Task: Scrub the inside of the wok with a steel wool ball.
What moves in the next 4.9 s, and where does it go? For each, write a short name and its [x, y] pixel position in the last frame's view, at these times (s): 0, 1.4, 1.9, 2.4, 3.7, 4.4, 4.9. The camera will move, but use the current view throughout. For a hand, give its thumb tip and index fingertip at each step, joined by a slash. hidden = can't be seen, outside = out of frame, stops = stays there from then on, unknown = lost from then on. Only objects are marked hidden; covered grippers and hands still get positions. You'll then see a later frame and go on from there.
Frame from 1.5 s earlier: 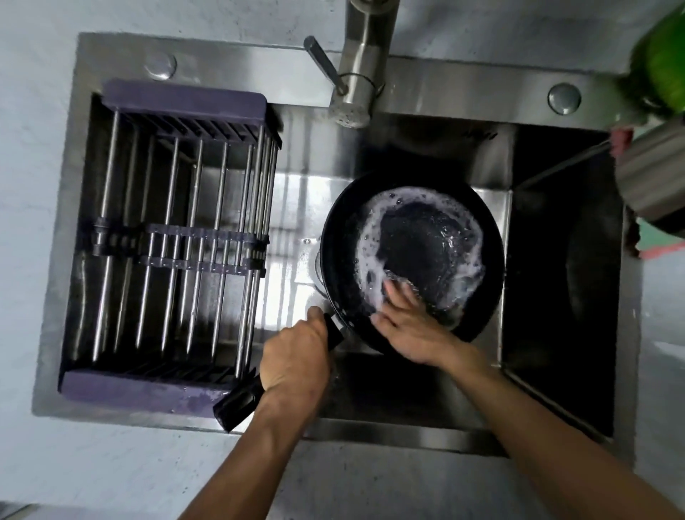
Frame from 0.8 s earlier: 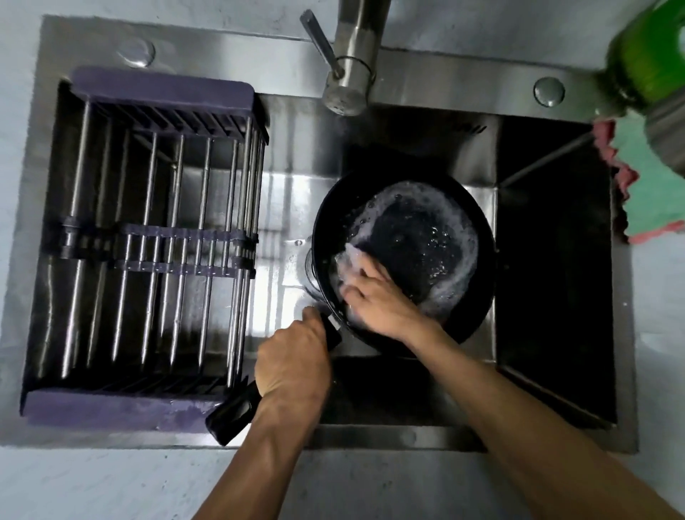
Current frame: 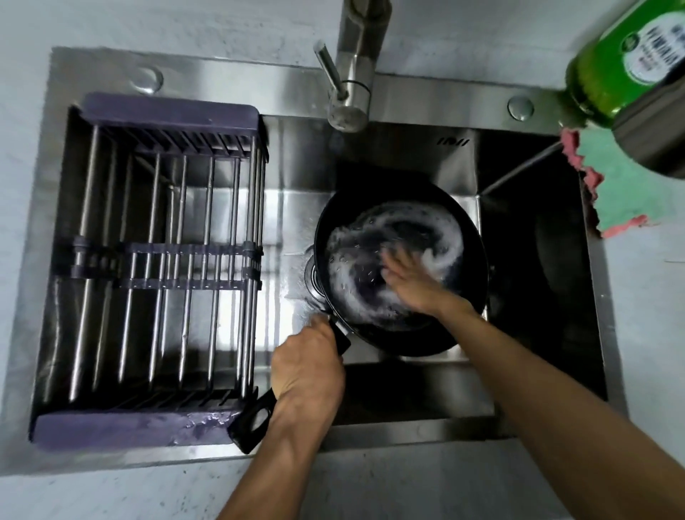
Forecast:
steel wool ball: [395, 256] [407, 208] [378, 256] [396, 240] [419, 256] [403, 335] [399, 299]
right hand: [380, 281]/[379, 261] [387, 234]/[397, 201] [370, 272]/[368, 242] [359, 272]/[364, 240] [398, 273]/[399, 250] [409, 326]/[402, 334] [398, 304]/[382, 288]

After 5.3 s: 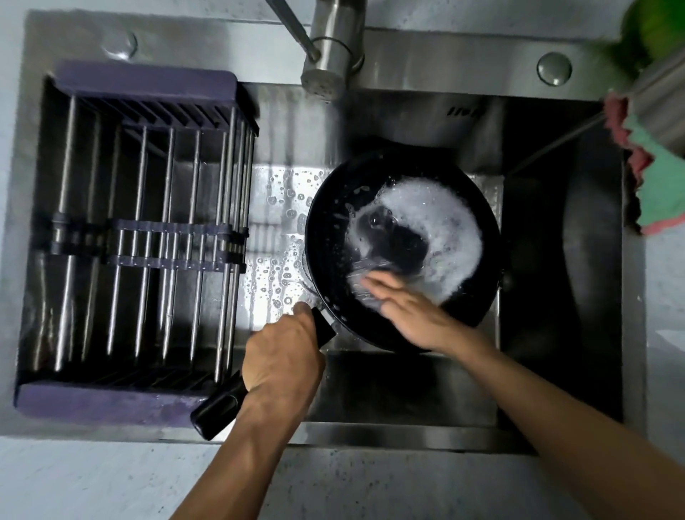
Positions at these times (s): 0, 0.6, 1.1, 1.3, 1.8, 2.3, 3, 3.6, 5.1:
steel wool ball: [372, 282] [418, 215] [394, 241] [380, 176] [447, 262] [445, 280] [432, 303] [409, 231] [413, 249]
right hand: [377, 301]/[359, 279] [403, 236]/[399, 208] [350, 255]/[353, 225] [375, 214]/[387, 176] [409, 286]/[418, 255] [399, 316]/[403, 300] [412, 313]/[412, 299] [369, 255]/[384, 224] [363, 267]/[377, 237]

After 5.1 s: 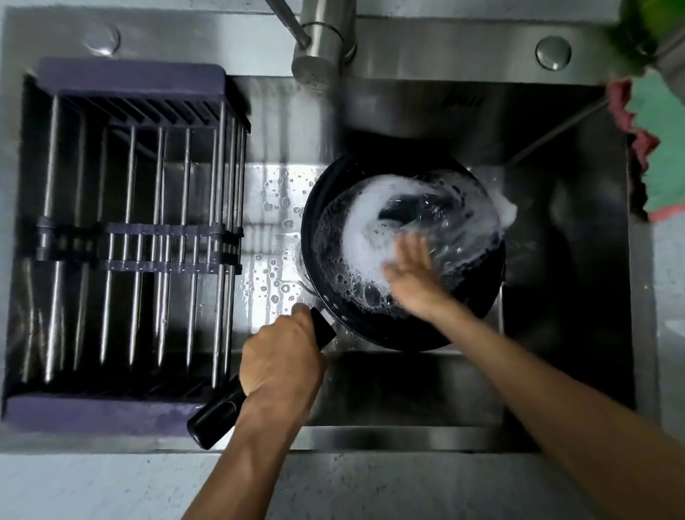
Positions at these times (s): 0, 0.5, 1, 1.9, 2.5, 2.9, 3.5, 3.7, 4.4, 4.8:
steel wool ball: [412, 244] [330, 210] [426, 176] [396, 321] [420, 238] [417, 260] [400, 175] [466, 247] [450, 295] [389, 264]
right hand: [362, 264]/[375, 234] [312, 236]/[328, 193] [381, 208]/[402, 175] [398, 339]/[387, 324] [399, 265]/[403, 227] [397, 294]/[403, 255] [390, 215]/[387, 186] [431, 280]/[442, 252] [428, 294]/[432, 276] [389, 269]/[384, 239]

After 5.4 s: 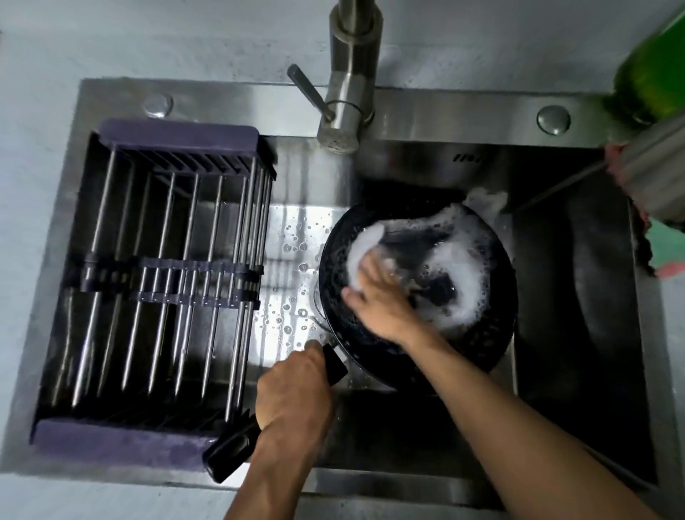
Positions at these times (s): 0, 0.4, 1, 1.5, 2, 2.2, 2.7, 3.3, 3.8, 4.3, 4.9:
steel wool ball: [378, 266] [372, 269] [437, 276] [426, 306] [385, 314] [416, 228] [449, 234] [402, 347] [386, 331] [359, 270] [457, 314]
left hand: [311, 369]/[316, 350] [313, 370]/[316, 351] [313, 369]/[315, 349] [314, 372]/[316, 352] [314, 371]/[313, 351] [317, 372]/[315, 351] [312, 372]/[314, 352] [310, 372]/[312, 352] [311, 372]/[315, 353] [313, 373]/[315, 352] [348, 287]/[328, 244]
right hand: [352, 297]/[356, 266] [347, 298]/[353, 268] [411, 290]/[417, 272] [390, 320]/[409, 294] [344, 314]/[357, 285] [401, 266]/[411, 231] [431, 269]/[439, 235] [390, 367]/[388, 344] [368, 340]/[366, 313] [353, 296]/[353, 265] [449, 322]/[448, 287]

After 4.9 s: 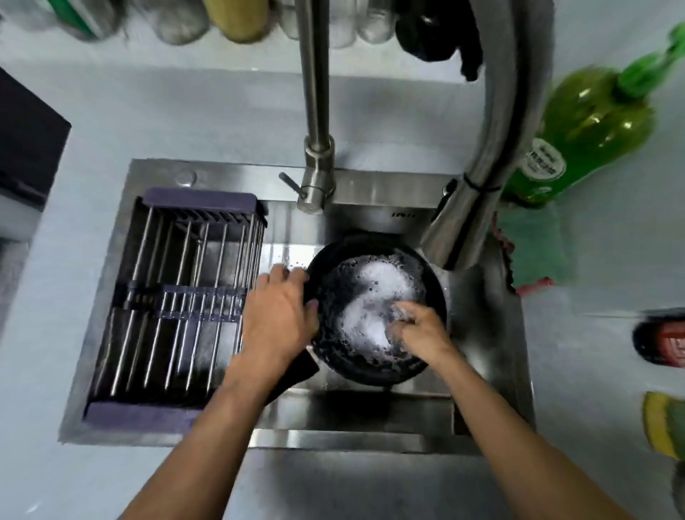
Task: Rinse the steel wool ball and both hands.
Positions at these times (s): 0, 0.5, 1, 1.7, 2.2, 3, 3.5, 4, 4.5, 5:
steel wool ball: [397, 324] [416, 320] [408, 289] [405, 271] [406, 283] [416, 289] [422, 293] [412, 284] [403, 275] [550, 306]
steel faucet lever: [291, 184] [300, 199] [290, 199] stops
left hand: [315, 302]/[302, 274] [325, 236]/[315, 202] [390, 328]/[385, 303] [372, 250]/[392, 245] [391, 253]/[426, 263] [437, 268]/[457, 264] [419, 251]/[446, 257] [437, 278]/[465, 266] [381, 254]/[426, 257] [439, 272]/[452, 274]
right hand: [391, 329]/[391, 305] [415, 321]/[414, 302] [412, 283]/[406, 285] [426, 273]/[411, 258] [425, 274]/[411, 273] unknown

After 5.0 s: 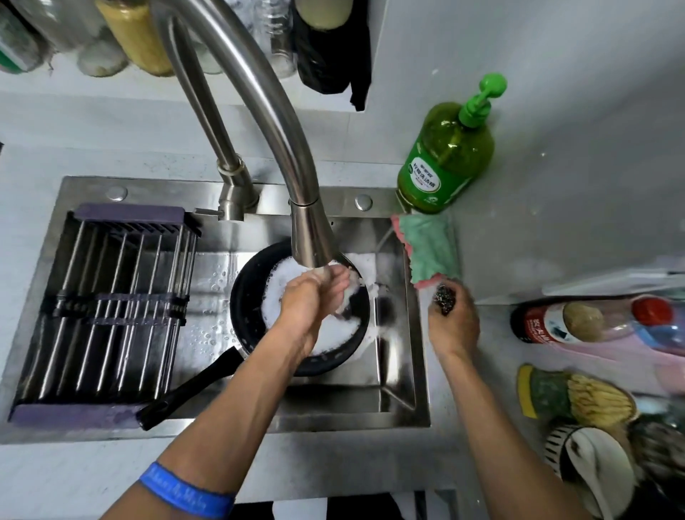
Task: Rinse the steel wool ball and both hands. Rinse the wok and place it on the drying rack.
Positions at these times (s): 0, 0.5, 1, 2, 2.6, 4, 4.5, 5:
steel wool ball: [444, 299] [448, 314] stops
steel pull-out faucet spray head: [312, 234] [312, 234] [312, 234] [306, 237] [290, 281] [305, 229] [344, 251] [336, 281]
left hand: [331, 272]/[345, 274] [305, 253]/[328, 257] [327, 259]/[319, 255] [230, 375]/[231, 354] [212, 382]/[212, 358] stops
right hand: [436, 303]/[446, 283] [332, 257]/[315, 252] [318, 256]/[298, 251] [280, 226]/[296, 232] [272, 273]/[270, 281] [285, 234]/[293, 229] [323, 251]/[343, 257] [314, 276]/[340, 286]

